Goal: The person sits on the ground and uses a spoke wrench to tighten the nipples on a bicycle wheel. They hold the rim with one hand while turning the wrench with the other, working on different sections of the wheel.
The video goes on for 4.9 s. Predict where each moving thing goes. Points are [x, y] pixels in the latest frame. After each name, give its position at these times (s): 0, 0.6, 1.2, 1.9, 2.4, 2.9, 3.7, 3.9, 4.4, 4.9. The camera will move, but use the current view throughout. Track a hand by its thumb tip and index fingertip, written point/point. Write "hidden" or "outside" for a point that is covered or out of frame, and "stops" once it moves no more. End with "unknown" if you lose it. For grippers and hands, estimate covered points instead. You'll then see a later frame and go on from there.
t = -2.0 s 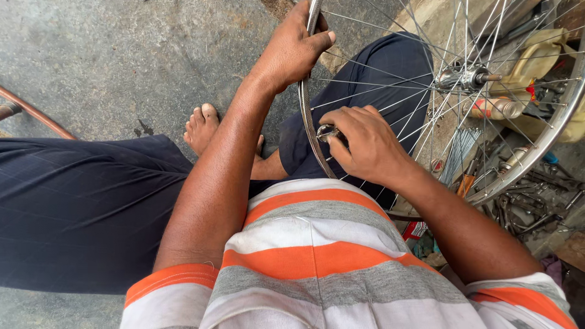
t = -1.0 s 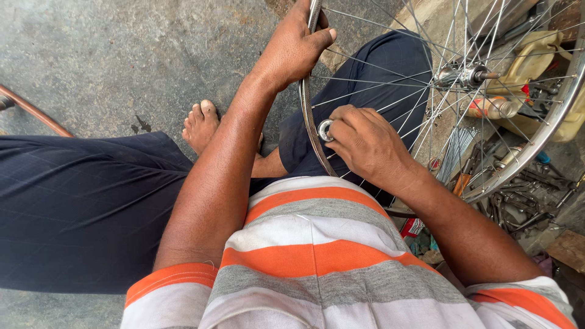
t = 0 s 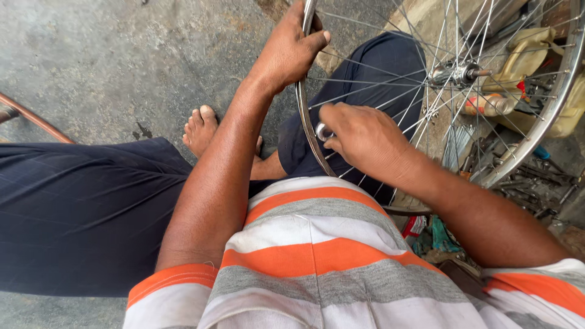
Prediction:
round metal spoke wrench: [324, 132] [323, 132] [323, 133] [323, 132] [325, 136] [323, 131] [321, 137] [325, 136] [324, 138] [345, 123]
left hand: [327, 36]/[317, 27] [327, 36]/[316, 28] [326, 39]/[314, 32] [324, 40]/[314, 32] [325, 40]/[314, 30] [323, 39]/[313, 29] [322, 41]/[312, 31] [323, 42]/[313, 32] [325, 45]/[311, 39] [318, 14]/[303, 11]
right hand: [331, 143]/[332, 129] [318, 131]/[325, 130] [328, 135]/[325, 123] [329, 150]/[334, 134] [324, 151]/[318, 125] [324, 138]/[322, 126] [320, 132]/[323, 130] [321, 155]/[319, 126] [318, 155]/[322, 137] [345, 136]/[346, 130]

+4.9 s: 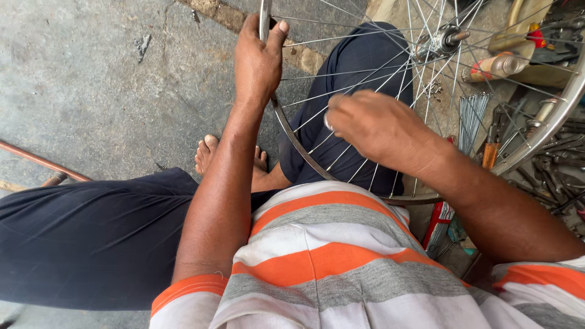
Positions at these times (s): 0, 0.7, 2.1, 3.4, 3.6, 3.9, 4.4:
spoked bicycle wheel: [431, 44] [426, 36] [422, 34] stops
round metal spoke wrench: [329, 122] [303, 134] stops
left hand: [285, 23]/[272, 23] [278, 30]/[264, 15] [274, 39]/[260, 32] stops
right hand: [332, 135]/[332, 128] [310, 134]/[301, 120] [309, 137]/[304, 125] [312, 142]/[308, 121] [306, 132]/[301, 120] [309, 137]/[297, 120] [308, 136]/[300, 123]

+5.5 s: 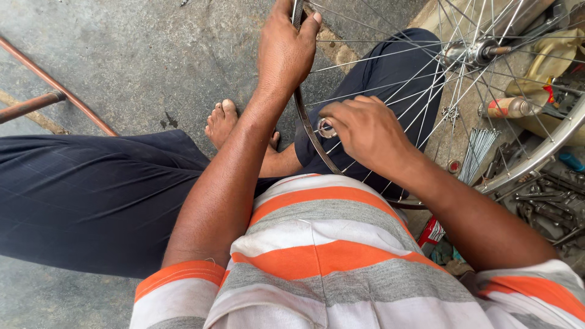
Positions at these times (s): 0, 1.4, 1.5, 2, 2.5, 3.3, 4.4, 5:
round metal spoke wrench: [327, 128] [328, 142] [330, 145] [330, 140] [326, 127] stops
right hand: [329, 125]/[326, 116] [333, 144]/[335, 134] [334, 147]/[336, 141] [336, 144]/[341, 136] [326, 126]/[328, 121] [327, 143]/[332, 125] [327, 147]/[331, 127] [330, 148]/[331, 126]

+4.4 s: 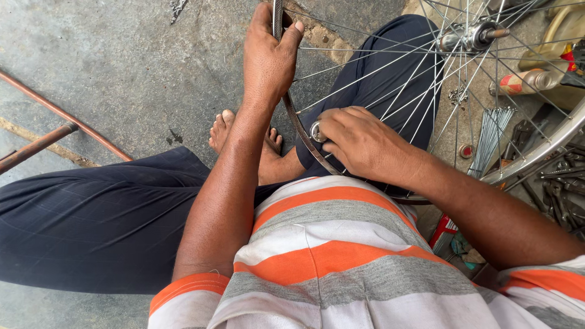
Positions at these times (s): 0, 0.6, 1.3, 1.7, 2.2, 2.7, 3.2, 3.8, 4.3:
round metal spoke wrench: [317, 132] [318, 132] [315, 135] [321, 134] [320, 132] [324, 137] [326, 145] [316, 128] [314, 130]
right hand: [323, 151]/[324, 131] [326, 152]/[324, 130] [323, 128]/[324, 125] [325, 136]/[327, 118] [323, 145]/[319, 122] [326, 138]/[322, 128] [336, 143]/[328, 134] [319, 126]/[313, 113] [324, 127]/[316, 116]

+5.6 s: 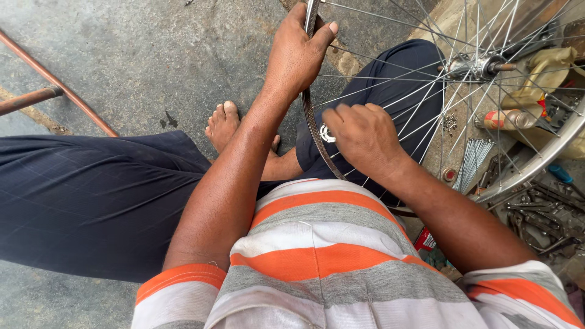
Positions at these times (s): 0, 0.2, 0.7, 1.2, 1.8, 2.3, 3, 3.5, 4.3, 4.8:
spoked bicycle wheel: [463, 69] [462, 66] [464, 66] [463, 67] [463, 68] [465, 63] [474, 62] [472, 64] stops
round metal spoke wrench: [327, 133] [329, 127] [329, 128] [327, 132] [327, 132] [334, 135] [342, 108] [336, 139] [331, 147] [332, 147]
left hand: [332, 27]/[318, 22] [332, 27]/[318, 20] [333, 27]/[318, 22] [332, 26]/[319, 19] [331, 26]/[317, 26] [334, 19]/[319, 43] [333, 40]/[318, 46] [330, 20]/[315, 28] [334, 23]/[316, 23] [334, 23]/[316, 22]
right hand: [332, 128]/[331, 118] [332, 150]/[335, 130] [333, 149]/[334, 129] [331, 147]/[331, 127] [332, 150]/[332, 126] [345, 147]/[343, 140] [356, 115]/[346, 101] [344, 148]/[343, 141] [340, 148]/[339, 138] [339, 147]/[337, 135]

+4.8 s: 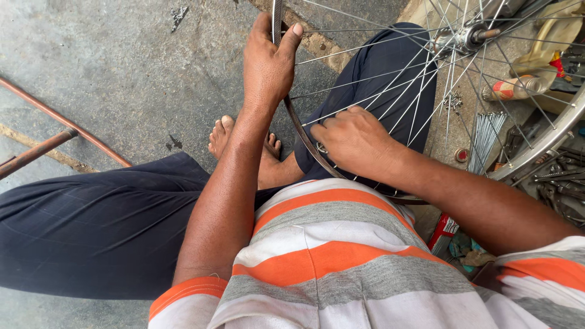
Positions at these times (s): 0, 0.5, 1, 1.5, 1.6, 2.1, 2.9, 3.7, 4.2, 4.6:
spoked bicycle wheel: [450, 40] [450, 40] [449, 38] [451, 39] [454, 40] [459, 36] [449, 17] [454, 55] [374, 28] [373, 33]
round metal spoke wrench: [322, 147] [323, 147] [323, 146] [325, 144] [328, 140] [329, 139] [332, 144] [335, 149] hidden hidden
left hand: [300, 26]/[285, 29] [299, 27]/[284, 26] [301, 26]/[285, 32] [301, 28]/[286, 32] [301, 28]/[286, 30] [299, 27]/[283, 29] [290, 22]/[270, 36] [310, 36]/[289, 25] [303, 65]/[287, 64] [297, 86]/[274, 71]
right hand: [330, 146]/[324, 134] [328, 148]/[327, 136] [329, 148]/[327, 138] [335, 153]/[331, 139] [336, 158]/[333, 142] [337, 158]/[332, 140] [337, 143]/[332, 130] [344, 157]/[332, 136] [325, 128]/[311, 115] [327, 137]/[310, 124]

